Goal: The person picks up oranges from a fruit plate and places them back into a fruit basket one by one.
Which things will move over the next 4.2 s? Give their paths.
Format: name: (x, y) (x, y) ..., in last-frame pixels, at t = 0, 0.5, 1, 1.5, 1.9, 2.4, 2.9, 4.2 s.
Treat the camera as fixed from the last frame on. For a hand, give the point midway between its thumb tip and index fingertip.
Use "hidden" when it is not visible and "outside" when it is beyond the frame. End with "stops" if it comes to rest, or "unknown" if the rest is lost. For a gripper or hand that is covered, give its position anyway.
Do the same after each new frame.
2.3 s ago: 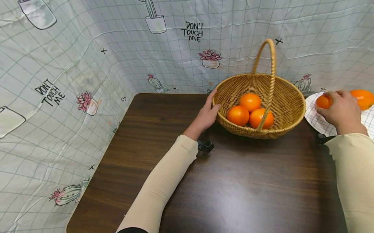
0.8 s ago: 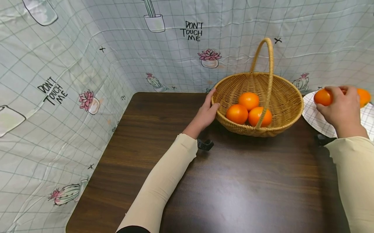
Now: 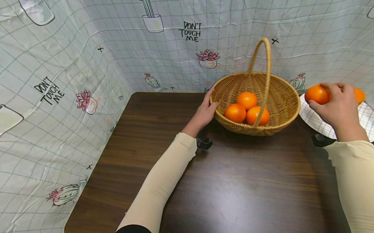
orange: (317, 95) (316, 94) (314, 90) (308, 89) (301, 88) (289, 92) (264, 100) (264, 100)
right hand: (316, 93) (316, 92) (314, 88) (308, 87) (300, 87) (294, 90) (297, 93) (324, 93)

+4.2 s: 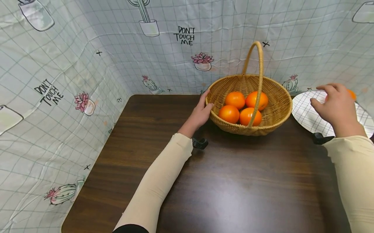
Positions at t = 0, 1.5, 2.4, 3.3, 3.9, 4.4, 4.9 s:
orange: (344, 97) (337, 98) (336, 100) (330, 100) (324, 100) (318, 96) (309, 94)
right hand: (314, 94) (335, 95) (335, 99) (328, 99) (320, 98) (314, 95) (304, 93)

